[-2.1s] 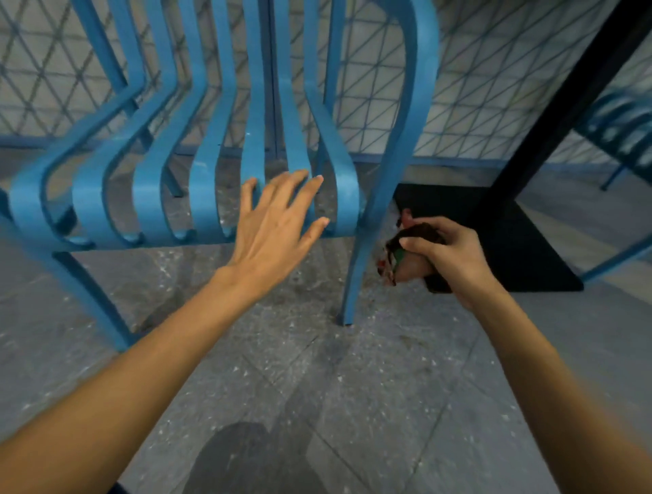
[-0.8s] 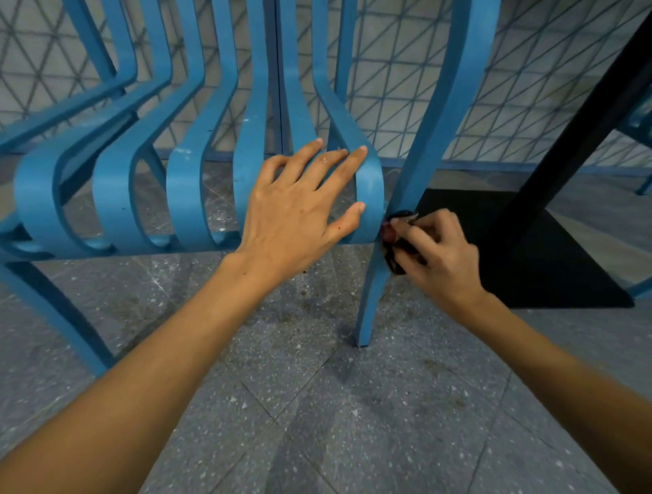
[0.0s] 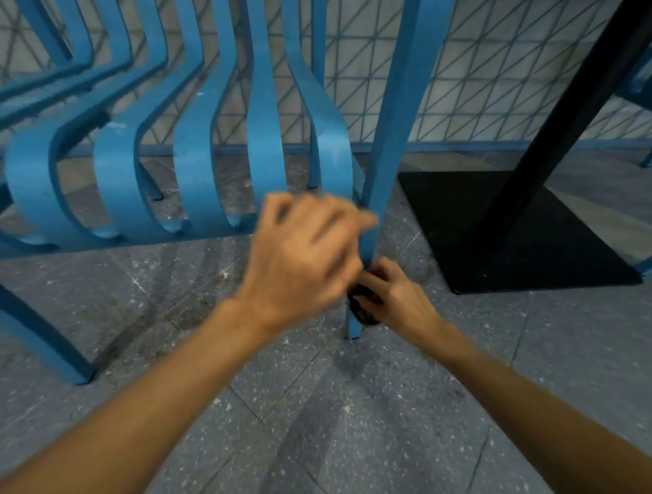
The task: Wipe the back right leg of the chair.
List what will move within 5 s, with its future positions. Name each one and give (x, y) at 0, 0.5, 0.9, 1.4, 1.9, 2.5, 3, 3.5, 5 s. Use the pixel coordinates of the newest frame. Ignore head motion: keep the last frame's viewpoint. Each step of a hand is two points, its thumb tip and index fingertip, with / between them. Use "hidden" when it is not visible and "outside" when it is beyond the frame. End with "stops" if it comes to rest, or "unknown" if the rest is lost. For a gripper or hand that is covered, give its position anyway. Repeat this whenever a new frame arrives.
red patterned cleaning rag: (363, 304) (348, 301) (343, 247) (356, 245) (342, 260) (349, 260) (347, 274) (345, 289) (345, 315)
blue slatted metal chair: (194, 112) (194, 112) (194, 112) (204, 121) (201, 117) (202, 117) (202, 117) (200, 116) (232, 129)
left hand: (351, 229)/(363, 212) (354, 280)/(349, 276) (359, 255)/(333, 237) (373, 264)/(337, 223) (358, 277)/(333, 249) (359, 269)/(343, 241) (360, 276)/(336, 253) (360, 297)/(344, 278) (351, 313)/(337, 295)
right hand: (355, 301)/(350, 275) (367, 251)/(357, 266) (367, 233)/(366, 207) (369, 232)/(360, 220) (367, 233)/(359, 222) (368, 236)/(360, 222) (367, 237)/(360, 223) (366, 235)/(362, 223) (368, 230)/(362, 221)

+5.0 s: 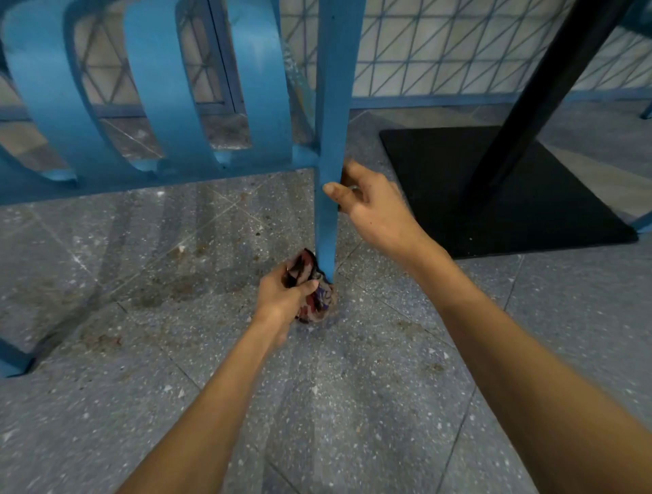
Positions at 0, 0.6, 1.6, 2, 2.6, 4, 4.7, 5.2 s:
red patterned cleaning rag: (312, 287) (312, 290) (318, 307) (305, 281) (311, 285) (291, 245) (176, 270) (194, 334)
blue slatted metal chair: (148, 56) (155, 71) (158, 96) (149, 92) (154, 72) (128, 58) (9, 85) outside
left hand: (318, 284)/(303, 265) (307, 306)/(307, 276) (325, 320)/(313, 282) (326, 288)/(311, 249) (330, 296)/(310, 270) (285, 215)/(284, 202) (131, 226)/(146, 210) (116, 224)/(135, 213)
right hand: (325, 182)/(319, 172) (326, 183)/(320, 173) (328, 196)/(322, 189) (328, 194)/(322, 188) (342, 248)/(348, 236) (269, 244)/(288, 195) (148, 283)/(173, 233) (188, 339)/(189, 308)

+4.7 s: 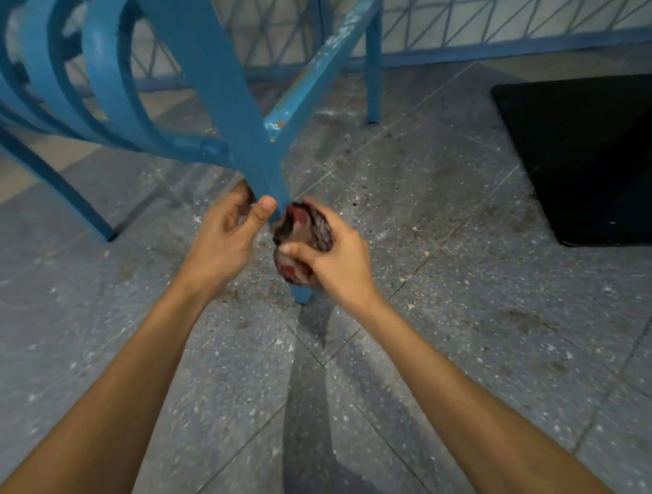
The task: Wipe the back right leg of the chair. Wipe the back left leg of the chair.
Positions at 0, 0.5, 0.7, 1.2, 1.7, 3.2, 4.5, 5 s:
red patterned cleaning rag: (302, 240) (302, 299) (313, 231) (301, 296) (303, 303) (291, 133) (93, 208) (125, 196)
blue slatted metal chair: (173, 61) (146, 77) (139, 74) (140, 74) (139, 72) outside outside outside
left hand: (275, 197)/(285, 182) (262, 195)/(273, 185) (262, 194)/(273, 184) (262, 198)/(274, 185) (263, 198)/(273, 185) (223, 77)/(177, 89) (45, 201)/(21, 180) (34, 195)/(25, 180)
right hand: (280, 251)/(299, 204) (298, 303)/(297, 274) (312, 225)/(312, 204) (296, 300)/(311, 285) (295, 303)/(309, 285) (290, 138)/(274, 106) (93, 248)/(65, 155) (109, 189)/(93, 164)

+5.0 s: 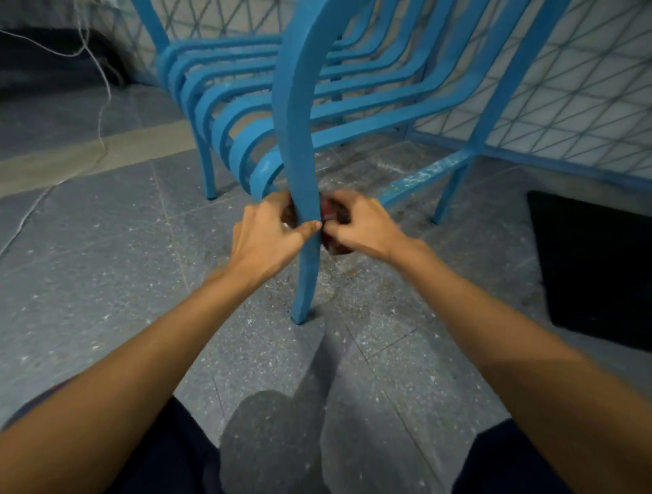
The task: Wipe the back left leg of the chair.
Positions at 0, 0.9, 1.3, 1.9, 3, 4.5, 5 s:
red patterned cleaning rag: (334, 224) (339, 193) (377, 194) (359, 218) (324, 205) (308, 212) (363, 205)
blue slatted metal chair: (326, 97) (330, 92) (348, 91) (344, 81) (281, 85) (286, 88) (287, 84)
left hand: (319, 220)/(310, 209) (320, 222)/(308, 209) (334, 196)/(307, 208) (323, 204)/(302, 216) (267, 229)/(260, 206) (272, 221)/(262, 209) (274, 220)/(266, 213)
right hand: (331, 220)/(321, 202) (351, 204)/(350, 195) (387, 202)/(381, 192) (373, 216)/(359, 190) (322, 208)/(334, 193) (284, 230)/(299, 196) (362, 201)/(360, 183)

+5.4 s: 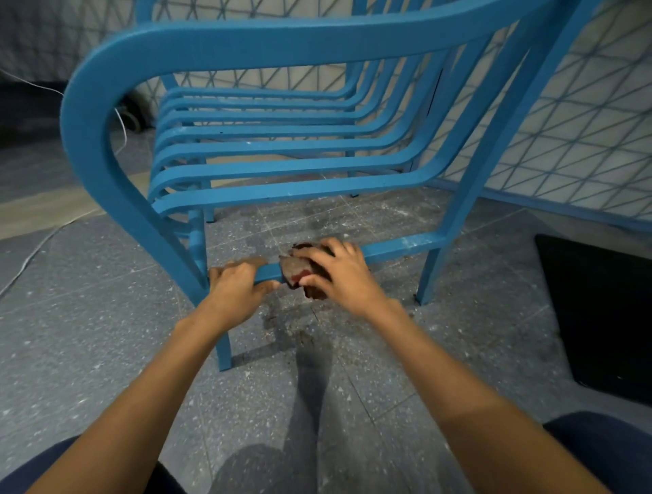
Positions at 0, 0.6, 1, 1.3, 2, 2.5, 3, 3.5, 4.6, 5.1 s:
red patterned cleaning rag: (303, 271) (305, 267) (398, 246) (415, 236) (398, 225) (406, 251) (413, 249) (393, 244) (412, 240) (320, 264)
blue slatted metal chair: (295, 143) (298, 145) (298, 143) (299, 143) (306, 144) (310, 146) (311, 144) (306, 146) (308, 147) (302, 146)
left hand: (277, 276)/(270, 274) (278, 276)/(266, 276) (349, 283)/(337, 238) (353, 297)/(338, 236) (358, 300)/(339, 238) (361, 301)/(339, 239) (359, 300)/(340, 239) (359, 299)/(341, 237) (253, 306)/(249, 272) (251, 295)/(242, 279)
right hand: (301, 275)/(299, 245) (313, 272)/(300, 244) (413, 262)/(396, 229) (433, 256)/(418, 220) (419, 240)/(410, 218) (413, 218)/(415, 219) (410, 250)/(403, 233) (391, 266)/(385, 237) (390, 256)/(397, 231) (320, 277)/(311, 257)

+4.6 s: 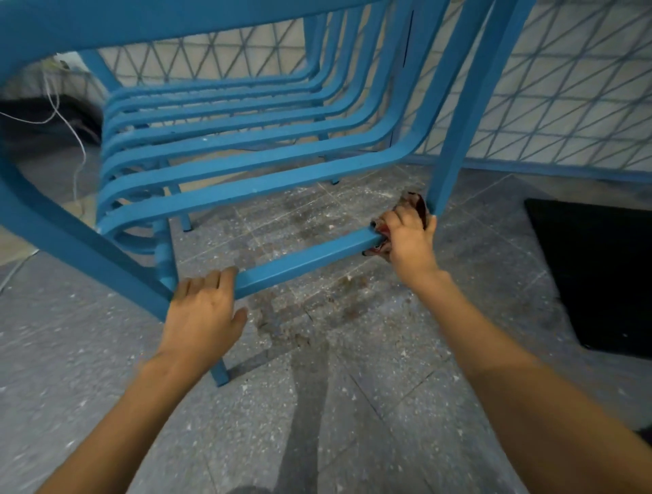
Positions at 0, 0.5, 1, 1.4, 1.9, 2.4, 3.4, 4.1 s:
red patterned cleaning rag: (397, 224) (302, 265) (328, 267) (344, 275) (406, 275) (401, 220) (422, 269) (409, 313)
blue slatted metal chair: (270, 138) (262, 137) (240, 139) (237, 136) (233, 137) (237, 141) (240, 149) (284, 166)
left hand: (234, 320)/(225, 284) (230, 308)/(218, 293) (197, 286)/(166, 278) (275, 299)/(272, 252) (344, 261)/(346, 243) (347, 260)/(348, 248) (351, 261)/(348, 250) (386, 253)/(367, 259)
right hand: (377, 245)/(381, 217) (303, 278)/(290, 259) (331, 273)/(326, 246) (352, 296)/(335, 269) (418, 282)/(404, 252) (398, 215)/(410, 201) (418, 263)/(416, 247) (408, 311)/(402, 299)

